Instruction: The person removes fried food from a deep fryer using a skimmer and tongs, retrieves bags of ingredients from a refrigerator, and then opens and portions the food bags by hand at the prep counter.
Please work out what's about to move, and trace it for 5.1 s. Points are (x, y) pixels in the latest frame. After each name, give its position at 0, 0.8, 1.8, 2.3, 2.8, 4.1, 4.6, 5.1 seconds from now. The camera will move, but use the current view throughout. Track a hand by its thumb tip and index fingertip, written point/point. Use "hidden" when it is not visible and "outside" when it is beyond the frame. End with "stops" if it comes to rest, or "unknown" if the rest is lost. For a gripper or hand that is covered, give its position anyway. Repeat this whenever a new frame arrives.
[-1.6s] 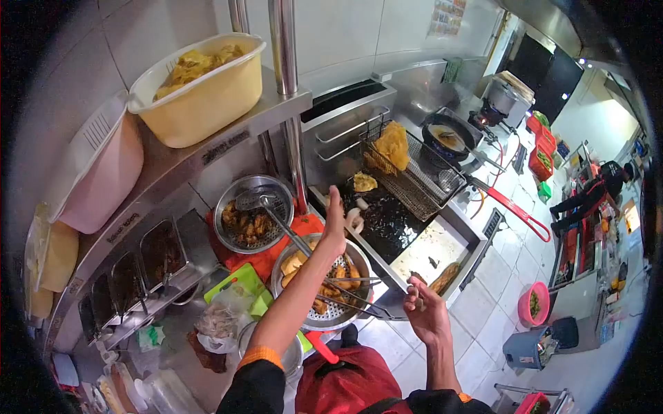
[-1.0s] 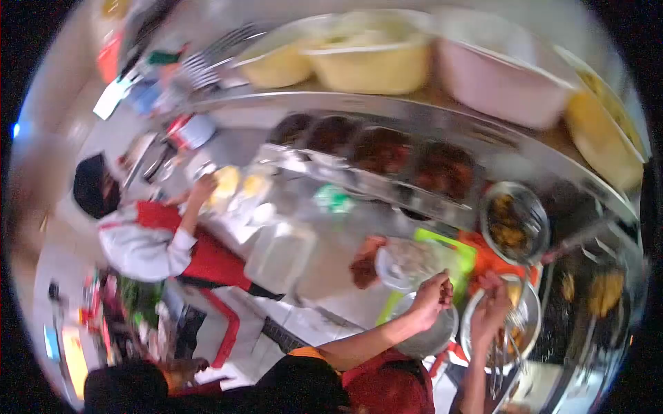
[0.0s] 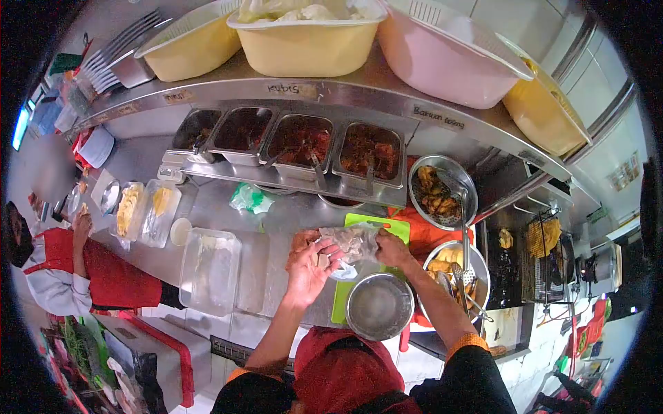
clear plastic bag of raw food pieces: (350, 243) (369, 241) (378, 250) (364, 249) (368, 247) (437, 259) (363, 244) (339, 249)
handful of pale raw food pieces: hidden (341, 258) (349, 250) (338, 246) (332, 245) hidden hidden hidden
left hand: (312, 243)/(328, 241) (329, 245)/(344, 245) (339, 233)/(356, 235) (313, 229)/(346, 219) (307, 228)/(340, 216) (499, 292)/(501, 264) (362, 262)/(363, 227) (451, 320)/(453, 308)
right hand: (378, 252)/(376, 243) (394, 248)/(391, 246) (396, 240)/(398, 237) (368, 254)/(368, 243) (382, 244)/(385, 240) (525, 287)/(514, 281) (382, 248)/(379, 240) (366, 241)/(366, 239)

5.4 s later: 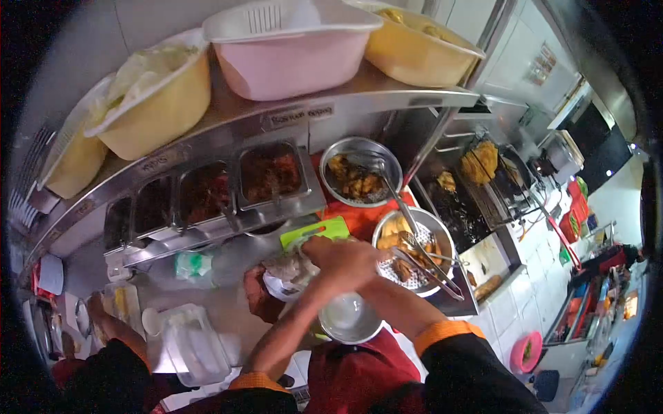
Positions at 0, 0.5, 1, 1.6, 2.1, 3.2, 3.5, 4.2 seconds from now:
metal tongs: (429, 269) (429, 269) (429, 269) (429, 269) (429, 269) (429, 269) (433, 275) (448, 214)
left hand: (385, 267)/(378, 267) (293, 243)/(307, 244) (293, 245)/(313, 234) (286, 243)/(314, 232) (420, 244)/(418, 234) (379, 326)/(375, 328) (372, 332)/(369, 333) (353, 302)/(343, 305)
right hand: (319, 247)/(323, 245) (317, 258)/(305, 247) (330, 255)/(322, 244) (334, 258)/(326, 246) (419, 239)/(399, 238) (445, 295)/(458, 273) (451, 303)/(453, 288) (455, 222)/(455, 228)

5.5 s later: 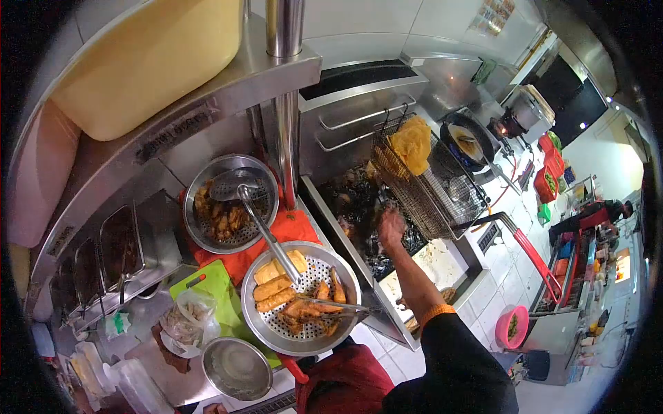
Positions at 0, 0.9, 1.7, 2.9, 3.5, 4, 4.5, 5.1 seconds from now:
metal tongs: (384, 203) (409, 244) hidden (394, 228) (391, 252) (398, 239) (382, 234) (392, 240)
golden fried wonton sheet: hidden (393, 213) hidden (373, 215) (364, 224) (375, 215) (367, 219) (359, 223)
left hand: (221, 405)/(222, 405) (235, 391)/(231, 385) (228, 379)/(223, 375) (236, 384)/(236, 384) (241, 386)/(240, 385) (241, 392)/(239, 389) (241, 394)/(240, 391) (238, 395)/(236, 394)
right hand: (384, 220)/(390, 208) (411, 266)/(415, 262) (389, 247)/(393, 243) (405, 247)/(400, 246) (403, 267)/(400, 272) (407, 256)/(409, 251) (389, 251)/(393, 245) (402, 259)/(399, 259)

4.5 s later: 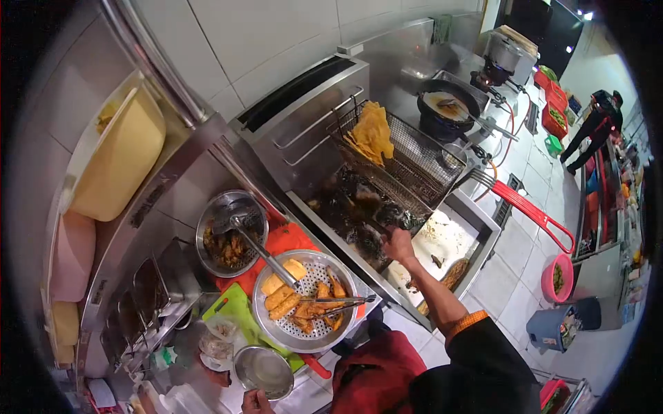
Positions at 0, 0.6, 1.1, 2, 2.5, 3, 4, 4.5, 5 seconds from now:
metal tongs: (373, 224) (382, 227) (378, 229) (374, 210) (409, 134) (407, 132) (258, 273) (245, 268) (245, 268)
long-handled metal skimmer: (259, 247) (259, 247) (259, 247) (259, 247) (259, 247) (259, 247) (259, 247) (255, 242) (274, 255)
golden fried wonton sheet: (348, 215) (344, 220) (339, 217) (334, 196) (340, 105) (363, 129) hidden hidden hidden
left hand: (260, 391)/(260, 389) (261, 394)/(261, 394) (260, 391)/(262, 389) (262, 393)/(263, 392) (257, 392)/(258, 392) (261, 389)/(262, 389) (253, 401)/(253, 402) (271, 360)/(262, 351) (282, 345)/(277, 340)
right hand: (385, 238)/(388, 232) (396, 244)/(396, 244) (388, 245)/(391, 245) (394, 233)/(394, 220) (440, 166)/(444, 152) (428, 156)/(436, 147) (277, 298)/(276, 280) (265, 276)/(267, 257) (300, 293)/(301, 272)

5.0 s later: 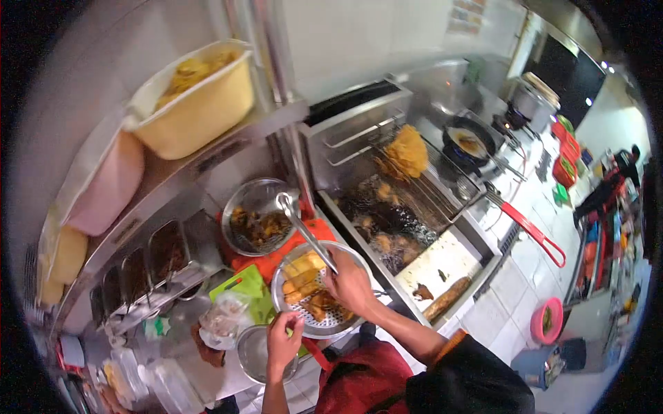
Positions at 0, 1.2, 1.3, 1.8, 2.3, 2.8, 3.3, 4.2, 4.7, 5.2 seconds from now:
long-handled metal skimmer: (308, 238) (436, 237) (429, 240) (421, 247) (396, 214) (439, 234) (435, 246) (372, 236) (379, 240) (391, 236)
scoop of small fried food pieces: hidden hidden hidden hidden hidden (368, 220) (368, 220) (358, 207) (365, 215) (372, 212)
left hand: (302, 322)/(298, 317) (296, 360)/(291, 365) (293, 361)/(289, 365) (289, 367)/(284, 371) (288, 368)/(285, 371) (306, 361)/(303, 363) (305, 361)/(301, 363) (303, 370)/(300, 370) (303, 358)/(300, 361) (322, 308)/(315, 301)
right hand: (333, 272)/(336, 253) (451, 242)/(457, 251) (448, 249)/(454, 256) (425, 257)/(423, 258) (403, 225)/(403, 228) (448, 251)/(451, 240) (449, 261)/(447, 265) (391, 242)/(388, 244) (397, 248)/(395, 248) (413, 249)/(411, 254)

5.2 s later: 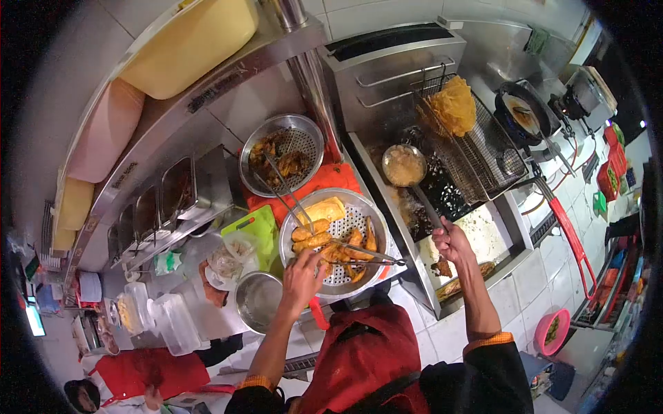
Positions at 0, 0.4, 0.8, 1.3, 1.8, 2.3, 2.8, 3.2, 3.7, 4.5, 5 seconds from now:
long-handled metal skimmer: (422, 197) (431, 208) (448, 211) (425, 206) (415, 188) (434, 202) (449, 228) (444, 229) (426, 213) (429, 176) (405, 185)
scoop of small fried food pieces: (404, 167) (414, 176) (433, 184) (412, 173) (404, 158) (421, 170) (431, 206) (427, 199) (413, 182) (425, 149) (398, 159)
left hand: (326, 267)/(321, 257) (329, 265)/(328, 258) (335, 272)/(337, 264) (329, 290)/(331, 281) (319, 302)/(318, 291) (322, 301)/(324, 290) (322, 301)/(323, 290) (319, 303)/(321, 292) (317, 308)/(319, 295) (310, 315)/(304, 307) (297, 320)/(295, 311)
right hand: (442, 218)/(438, 224) (451, 230)/(447, 235) (463, 237)/(457, 241) (438, 228)/(436, 232) (428, 205)/(423, 206) (449, 227)/(447, 225) (473, 240)/(470, 251) (465, 247)/(463, 253) (443, 231)/(436, 235) (436, 194)/(430, 197) (416, 202)/(416, 202)

